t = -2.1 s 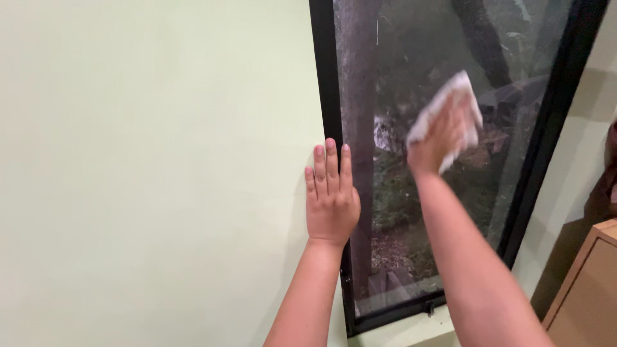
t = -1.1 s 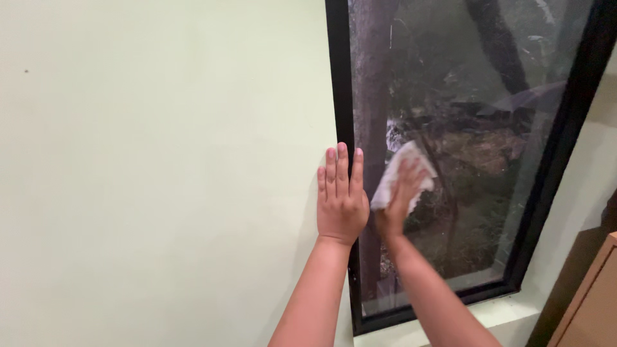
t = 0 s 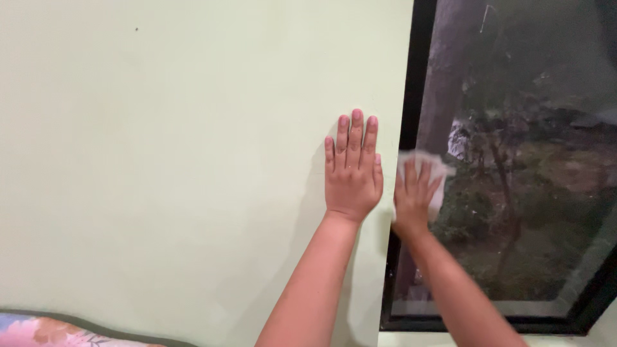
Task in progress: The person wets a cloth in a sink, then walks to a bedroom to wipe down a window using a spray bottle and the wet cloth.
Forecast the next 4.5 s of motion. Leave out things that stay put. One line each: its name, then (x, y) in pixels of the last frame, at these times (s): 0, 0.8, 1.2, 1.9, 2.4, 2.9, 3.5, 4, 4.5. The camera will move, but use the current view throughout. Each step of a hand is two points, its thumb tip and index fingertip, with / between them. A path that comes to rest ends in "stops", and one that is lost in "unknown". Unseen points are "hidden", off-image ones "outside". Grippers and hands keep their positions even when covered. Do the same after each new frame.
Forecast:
white cloth: (421, 180) (425, 199) (462, 19) outside (472, 150) (607, 126) (558, 110) (466, 112) outside
right hand: (391, 190)/(396, 163) (396, 209)/(398, 184) (421, 36)/outside (505, 5)/outside (444, 156)/(451, 123) (566, 131)/outside (529, 116)/(549, 83) (432, 124)/(445, 92) outside

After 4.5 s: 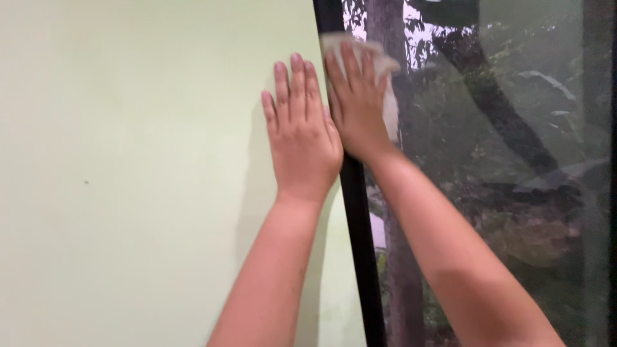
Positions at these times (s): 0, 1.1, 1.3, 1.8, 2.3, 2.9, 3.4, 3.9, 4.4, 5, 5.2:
white cloth: (362, 77) (339, 97) (329, 7) outside (413, 108) (485, 100) (573, 60) outside outside outside outside
left hand: (323, 107)/(305, 61) (270, 68)/outside (278, 30)/outside outside (393, 50)/outside (438, 109)/(420, 53) (494, 70)/(480, 13) (502, 25)/outside (513, 16)/outside (507, 35)/outside (506, 37)/outside
right hand: (327, 93)/(329, 53) (301, 118)/(292, 74) (284, 37)/outside outside (365, 108)/(375, 63) (442, 115)/(464, 77) (550, 54)/(580, 29) outside outside outside outside

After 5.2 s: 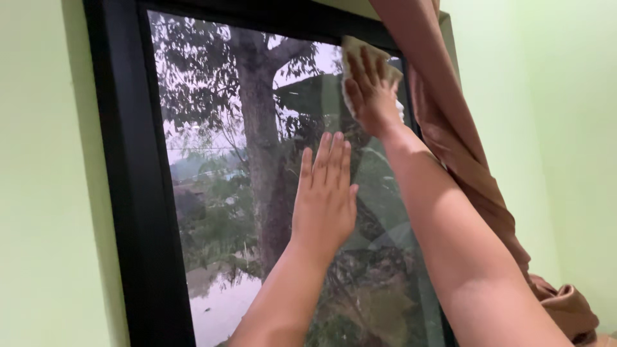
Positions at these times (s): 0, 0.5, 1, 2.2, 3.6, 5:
white cloth: (371, 75) (430, 178) (421, 172) (402, 252) (444, 314) (453, 338)
left hand: (355, 185)/(343, 141) (378, 227)/(368, 179) (387, 253)/(377, 205) (395, 314)/(382, 264) (398, 322)/(390, 298) outside/(405, 299)
right hand: (346, 83)/(349, 54) (416, 187)/(423, 161) (408, 177)/(418, 155) (376, 264)/(383, 236) (432, 320)/(441, 292) (456, 331)/(459, 316)

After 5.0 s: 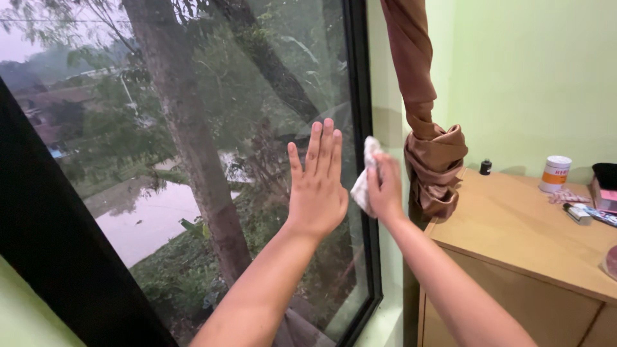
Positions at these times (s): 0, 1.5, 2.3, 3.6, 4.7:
white cloth: (369, 175) (367, 194) (318, 169) (291, 212) (333, 194)
left hand: (338, 185)/(330, 134) (346, 181)/(334, 140) (280, 264)/(250, 216) (252, 262)/(234, 222) (254, 309)/(242, 269)
right hand: (372, 169)/(375, 156) (358, 201)/(365, 179) (303, 181)/(311, 155) (272, 243)/(272, 209) (320, 201)/(332, 176)

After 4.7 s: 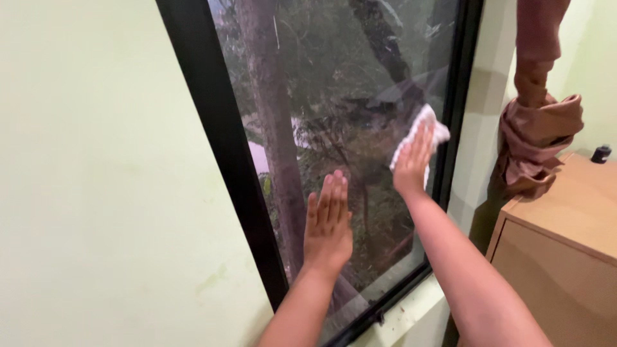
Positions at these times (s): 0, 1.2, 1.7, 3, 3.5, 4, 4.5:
white cloth: (420, 140) (372, 225) (412, 196) (444, 137) (420, 187) (384, 250) (402, 211)
left hand: (344, 213)/(342, 179) (357, 222)/(347, 187) (371, 232)/(365, 197) (395, 218)/(388, 188) (394, 226)/(386, 197) (358, 277)/(348, 245) (374, 278)/(363, 248)
right hand: (407, 144)/(423, 123) (337, 243)/(358, 215) (401, 196)/(419, 180) (434, 140)/(447, 124) (406, 196)/(420, 180) (371, 256)/(388, 240) (389, 220)/(402, 203)

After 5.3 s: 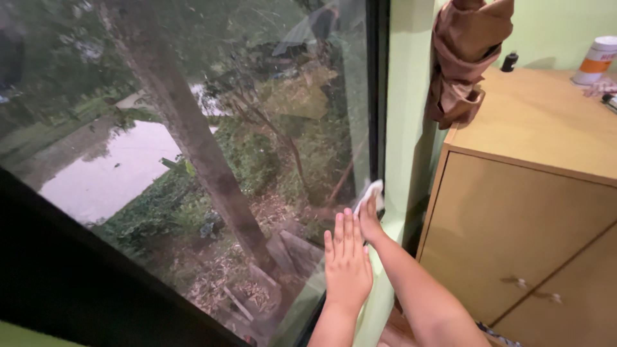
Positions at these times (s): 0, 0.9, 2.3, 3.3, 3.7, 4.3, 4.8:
white cloth: (371, 197) (355, 243) (310, 333) outside outside outside outside
left hand: (364, 249)/(351, 217) (349, 263)/(336, 234) outside outside outside unknown
right hand: (363, 199)/(372, 187) (322, 260)/(325, 240) outside/(303, 327) outside outside outside outside/(285, 346)

